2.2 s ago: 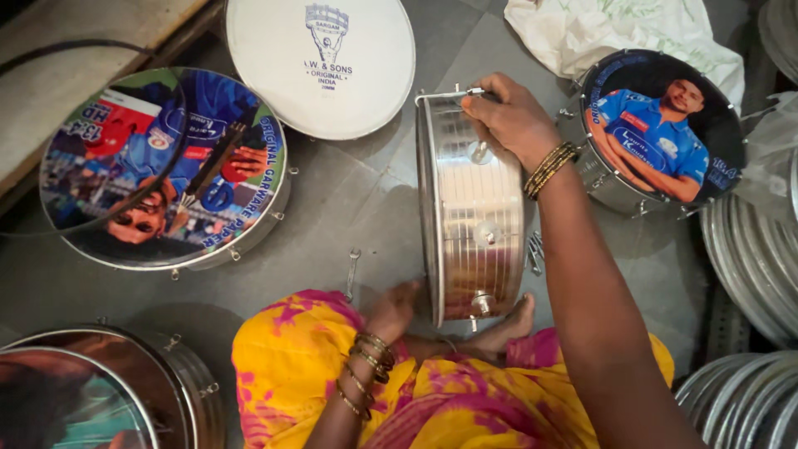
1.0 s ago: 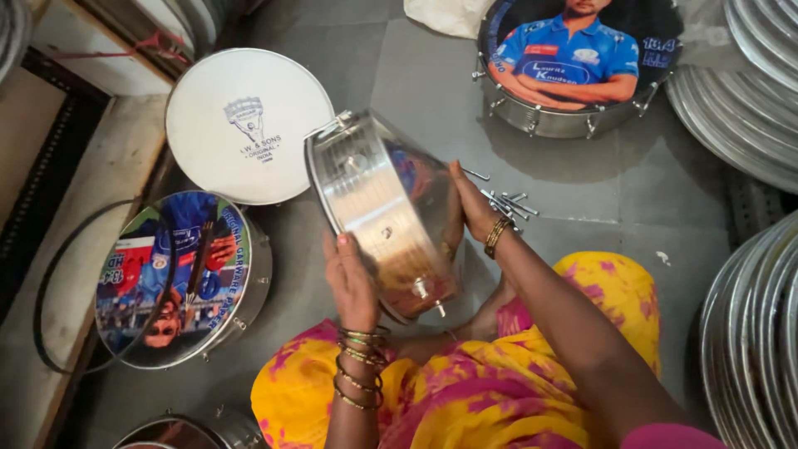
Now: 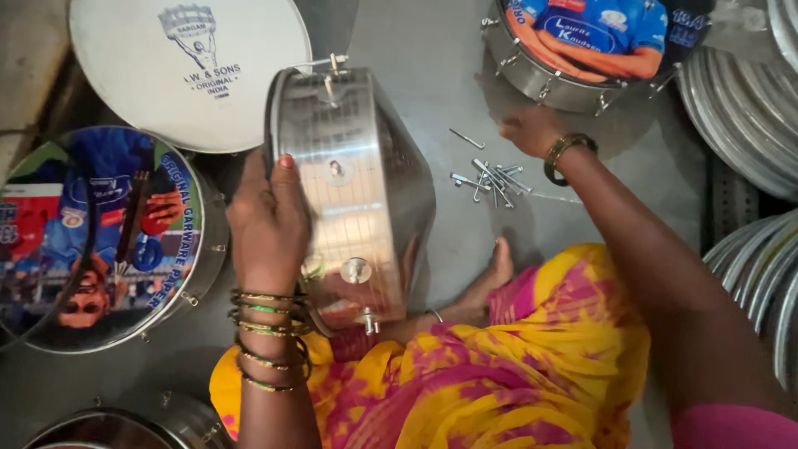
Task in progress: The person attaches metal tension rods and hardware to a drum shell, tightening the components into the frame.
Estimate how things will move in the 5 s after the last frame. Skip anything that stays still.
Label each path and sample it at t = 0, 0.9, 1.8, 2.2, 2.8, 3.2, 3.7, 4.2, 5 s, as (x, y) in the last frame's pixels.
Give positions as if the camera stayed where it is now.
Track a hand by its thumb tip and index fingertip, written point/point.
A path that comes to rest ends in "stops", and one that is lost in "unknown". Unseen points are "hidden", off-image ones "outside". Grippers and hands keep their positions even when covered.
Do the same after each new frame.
steel drum shell: (349, 200) (351, 188) (324, 223) (310, 234) (300, 236) (305, 237) (312, 234) stops
hooked metal tension rod: hidden hidden (374, 99) (315, 93) (287, 97) (275, 94) (277, 89) (306, 97) (294, 115)
left hand: (284, 159)/(277, 145) (283, 141)/(281, 128) (260, 168)/(251, 148) (240, 199)/(233, 174) (233, 203)/(226, 174) (239, 203)/(228, 175) (247, 204)/(237, 179) (252, 197)/(248, 187) (257, 198)/(245, 170)
right hand: (502, 133)/(507, 126) (479, 187)/(479, 180) (398, 76)/(403, 57) (307, 65)/(309, 36) (282, 66)/(272, 52) (266, 61)/(254, 48) (249, 61)/(235, 51) (314, 52)/(304, 45) (327, 117)/(331, 104)

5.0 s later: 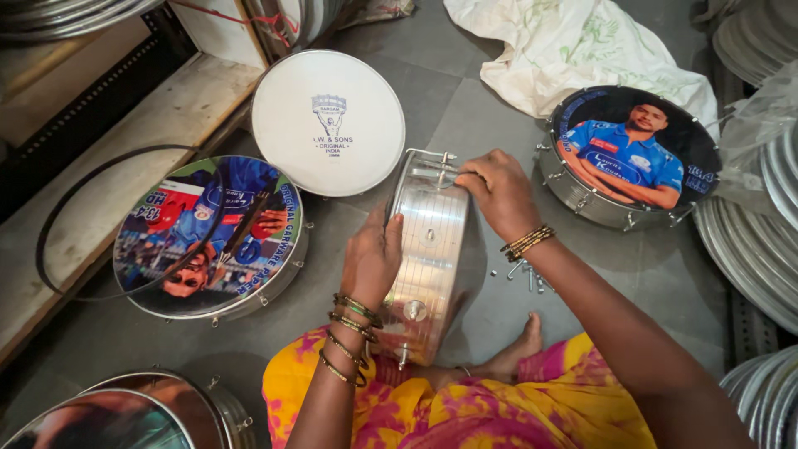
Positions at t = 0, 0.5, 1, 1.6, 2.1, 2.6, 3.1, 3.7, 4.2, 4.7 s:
left hand: (398, 217)/(391, 198) (401, 218)/(395, 196) (403, 219)/(390, 190) (414, 191)/(408, 163) (409, 189)/(404, 162) (409, 190)/(405, 162) (413, 190)/(409, 161) stops
right hand: (459, 177)/(463, 170) (449, 180)/(448, 167) (459, 178)/(454, 167) (468, 185)/(468, 175) (492, 193)/(466, 172) (490, 189)/(463, 172) (464, 180)/(465, 174) (466, 174)/(467, 172) (465, 180)/(464, 172) (463, 180)/(463, 175)

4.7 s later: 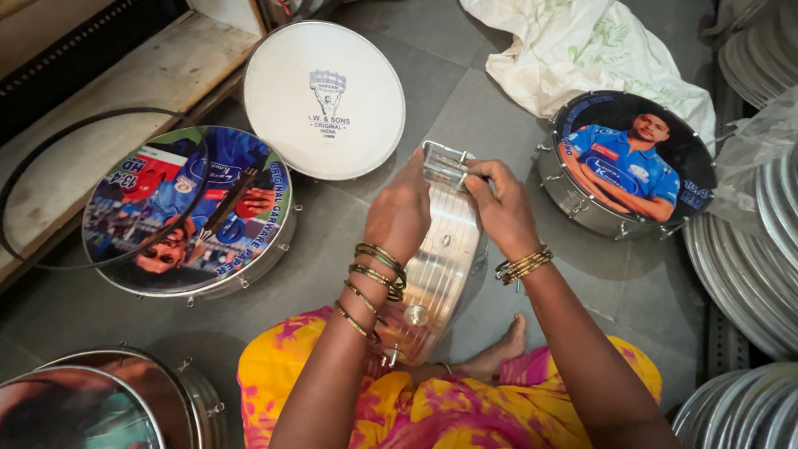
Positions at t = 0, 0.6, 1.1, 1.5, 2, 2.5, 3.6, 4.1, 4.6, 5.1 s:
steel drum shell: (443, 256) (442, 254) (440, 257) (437, 254) (433, 251) (466, 237) (464, 235) (453, 235) (447, 233) (445, 230)
hooked metal tension rod: (445, 172) (440, 169) (437, 171) (436, 167) (435, 155) (445, 130) stops
hooked metal tension rod: hidden hidden hidden hidden hidden hidden (557, 212) (498, 170) (474, 166) (478, 158)
left hand: (424, 183)/(420, 150) (423, 184)/(409, 156) (420, 184)/(409, 160) (419, 182)/(407, 158) (406, 239)/(398, 209) (443, 206)/(434, 183) (446, 189)/(435, 161) (430, 194)/(420, 169) (425, 191)/(413, 166) (419, 190)/(407, 166)
right hand: (470, 180)/(470, 174) (468, 178)/(465, 172) (467, 179)/(465, 173) (466, 177)/(465, 173) (473, 165)/(469, 155) (544, 261)/(542, 253) (561, 213)/(564, 215) (518, 151)/(523, 153) (474, 140)/(491, 140) (505, 142)/(502, 144)

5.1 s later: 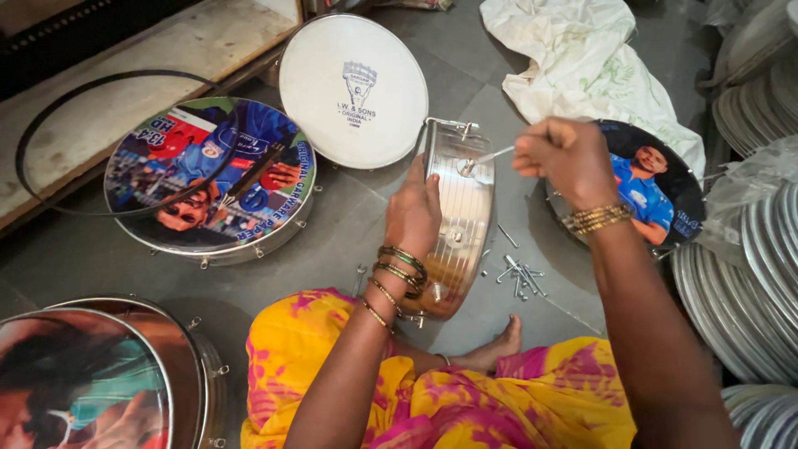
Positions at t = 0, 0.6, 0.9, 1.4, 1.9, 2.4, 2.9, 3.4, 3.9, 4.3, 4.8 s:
steel drum shell: (455, 220) (464, 219) (467, 222) (469, 220) (465, 221) (473, 214) (462, 221) stops
hooked metal tension rod: (494, 155) (463, 164) (466, 157) (467, 162) (467, 169) (470, 157) (458, 156) stops
small metal nut: (484, 272) (484, 272) (484, 272) (484, 272) (484, 272) (480, 275) (519, 210) (508, 167) (499, 160) (496, 159) (490, 160)
left hand: (435, 178)/(426, 155) (449, 179)/(440, 152) (451, 182)/(441, 154) (451, 183)/(440, 144) (448, 187)/(441, 151) (450, 173)/(444, 140) (440, 173)/(430, 140) (437, 176)/(425, 141) (438, 173)/(423, 135) (439, 174)/(423, 138) (436, 177)/(420, 141)
right hand: (521, 141)/(518, 144) (489, 177)/(496, 168) (488, 176)/(497, 164) (497, 179)/(507, 157) (531, 236)/(533, 229) (483, 285)/(480, 284) (510, 223)/(508, 218) (498, 171)/(500, 160) (491, 169)/(490, 155) (491, 167)/(489, 154) (486, 169)/(484, 159)

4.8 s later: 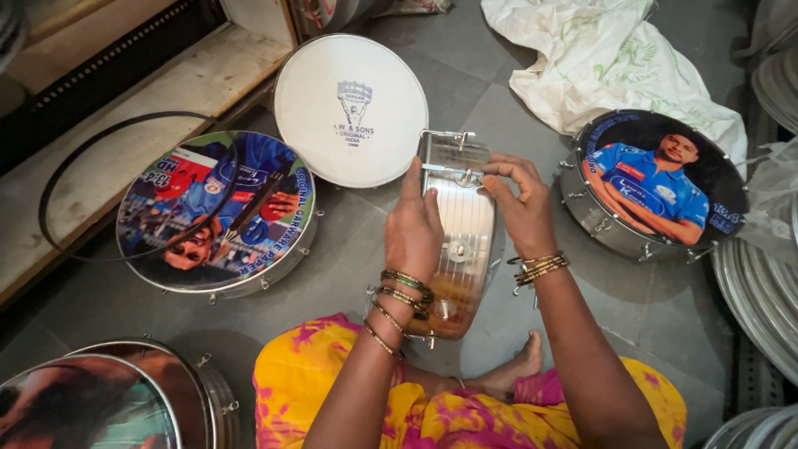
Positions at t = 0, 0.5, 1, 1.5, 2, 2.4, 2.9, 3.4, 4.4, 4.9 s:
small metal nut: (484, 176) (493, 178) (494, 202) (495, 228) (517, 197) (510, 178) (486, 177) (487, 176) (484, 179) (483, 183)
right hand: (486, 182)/(483, 171) (493, 180)/(499, 177) (456, 258)/(457, 215) (504, 228)/(508, 213) (528, 193)/(511, 184) (512, 178)/(506, 167) (492, 179)/(486, 167) (492, 175)/(488, 166) (490, 182)/(491, 175) (489, 178)/(491, 173)

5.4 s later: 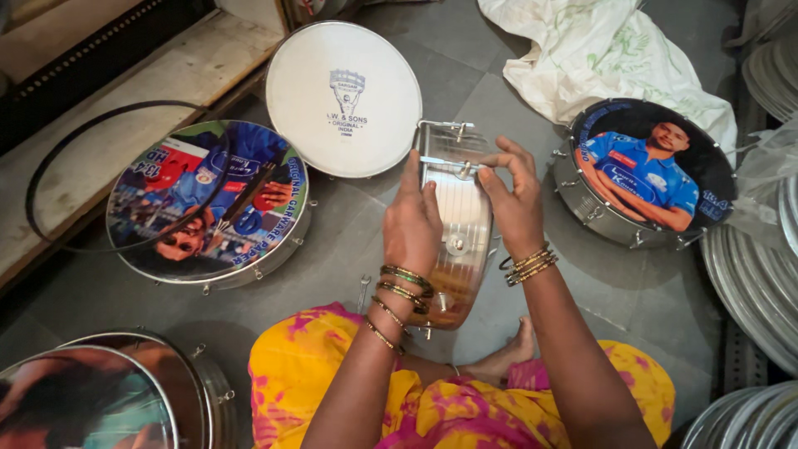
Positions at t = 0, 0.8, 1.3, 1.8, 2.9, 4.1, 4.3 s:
right hand: (483, 170)/(485, 166) (483, 167)/(481, 161) (504, 164)/(483, 158) (512, 172)/(494, 153) (477, 182)/(482, 169) (479, 171)/(483, 175) (479, 181)/(482, 175)

